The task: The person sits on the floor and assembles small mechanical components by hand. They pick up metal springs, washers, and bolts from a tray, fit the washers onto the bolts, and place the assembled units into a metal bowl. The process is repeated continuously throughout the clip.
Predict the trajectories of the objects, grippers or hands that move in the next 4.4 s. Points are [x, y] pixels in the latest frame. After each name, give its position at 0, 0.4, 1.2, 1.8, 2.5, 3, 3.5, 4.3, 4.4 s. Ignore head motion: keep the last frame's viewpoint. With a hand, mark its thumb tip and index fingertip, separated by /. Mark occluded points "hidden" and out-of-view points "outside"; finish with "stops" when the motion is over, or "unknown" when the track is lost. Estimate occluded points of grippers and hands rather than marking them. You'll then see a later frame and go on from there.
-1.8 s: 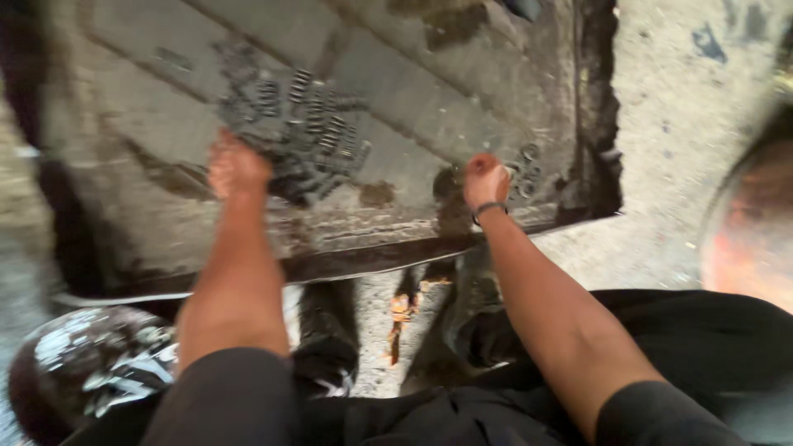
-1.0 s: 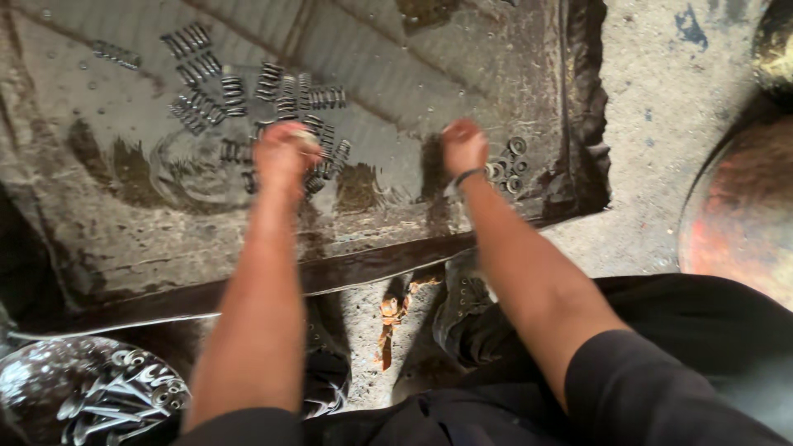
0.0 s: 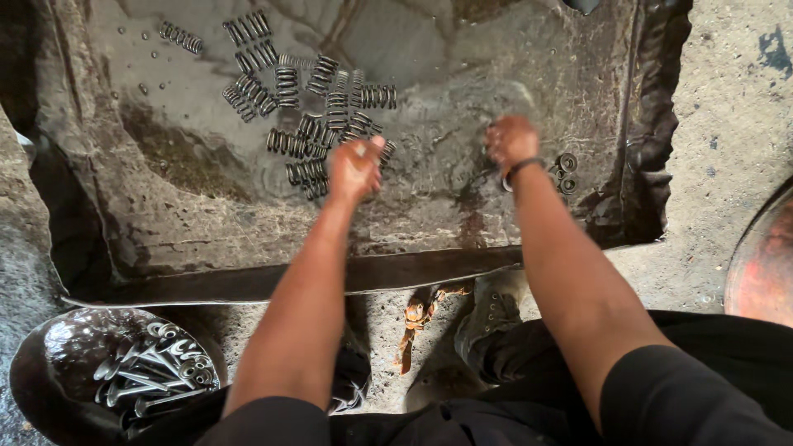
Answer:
round metal spring retainer washers: [363, 154] [360, 152] [354, 148] [360, 172] [375, 164] [381, 157] [394, 171] [403, 161] [399, 158]
round metal retainer washer: hidden hidden hidden hidden hidden hidden [403, 152] [433, 154] [435, 161]
left hand: [380, 142]/[376, 156] [324, 119]/[321, 116] [355, 133]/[358, 135] [361, 151]/[362, 151] [377, 152]/[382, 145] [381, 156]/[387, 159] [399, 164]/[407, 158] [396, 149]/[405, 152] [396, 146]/[403, 156]
right hand: [495, 113]/[488, 114] [407, 128]/[394, 132] [390, 133]/[382, 140] [417, 129]/[408, 144] [414, 129]/[404, 139] [477, 123]/[468, 126] [399, 161]/[395, 155] [432, 148]/[428, 150] [433, 145]/[433, 159]

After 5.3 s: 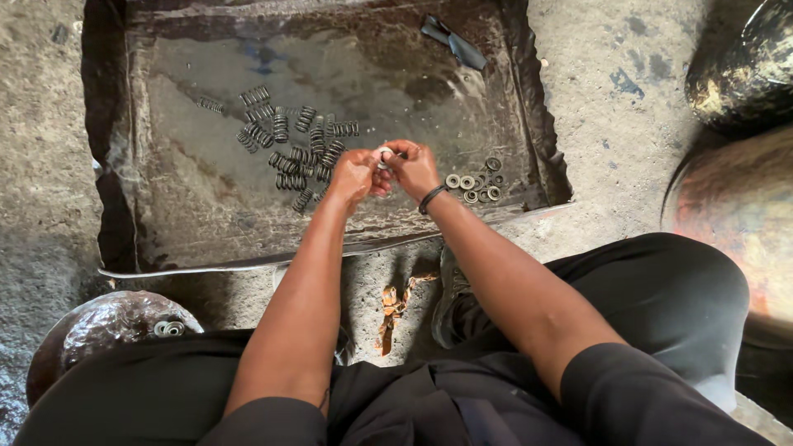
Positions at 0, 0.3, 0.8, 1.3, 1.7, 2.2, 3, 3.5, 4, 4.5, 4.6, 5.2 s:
round metal spring retainer washers: [375, 162] [385, 157] [358, 154] [376, 183] [356, 182] [347, 212] [361, 210] [346, 212] [340, 179] [339, 191] [340, 201] [334, 207]
shiny metal retainer washer: [452, 181] [452, 181] [452, 181] [452, 181] [452, 181] [452, 181] [396, 171] [426, 140] [345, 157] [346, 166] [343, 182] hidden
shiny metal retainer washer: [467, 182] [467, 182] [467, 182] [467, 182] [467, 182] [438, 180] [395, 177] [427, 145] hidden hidden hidden hidden
left hand: [379, 151]/[388, 161] [391, 158]/[395, 166] [369, 151]/[362, 153] [372, 161]/[378, 180] [347, 162]/[362, 173] [350, 198]/[355, 194] [366, 197]/[364, 201] [350, 200]/[350, 203] [344, 162]/[343, 162] [346, 180]/[348, 178] [347, 191]/[349, 189] [336, 193]/[341, 199]
right hand: [383, 152]/[382, 151] [390, 140]/[393, 153] [396, 144]/[388, 139] [375, 156]/[386, 169] [357, 186]/[357, 174] [460, 171]/[465, 156] [397, 178]/[403, 177] [428, 154]/[427, 154] [348, 153]/[346, 163] [344, 164]/[341, 179] [342, 172]/[341, 186] [387, 164]/[380, 169]

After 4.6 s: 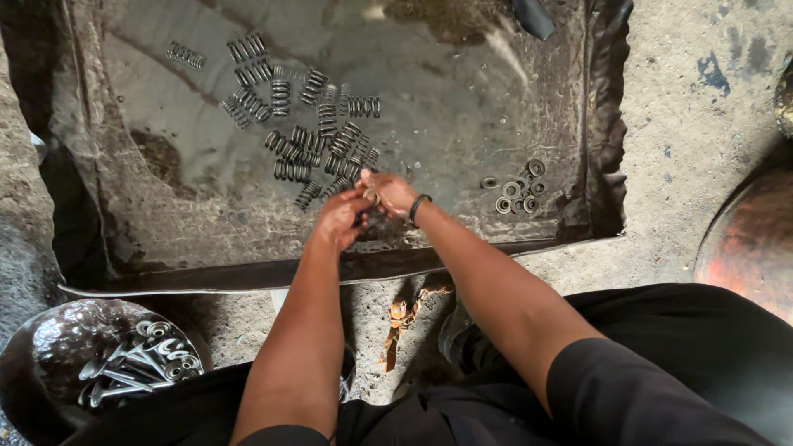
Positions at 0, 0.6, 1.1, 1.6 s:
round metal spring retainer washers: [364, 208] [355, 209] [348, 207] [358, 205]
left hand: [373, 197]/[374, 193] [359, 195]/[363, 200] [345, 186]/[355, 205] [356, 191]/[360, 197]
right hand: [366, 172]/[363, 184] [418, 165]/[410, 172] [450, 139]/[446, 137] [406, 161]/[412, 163]

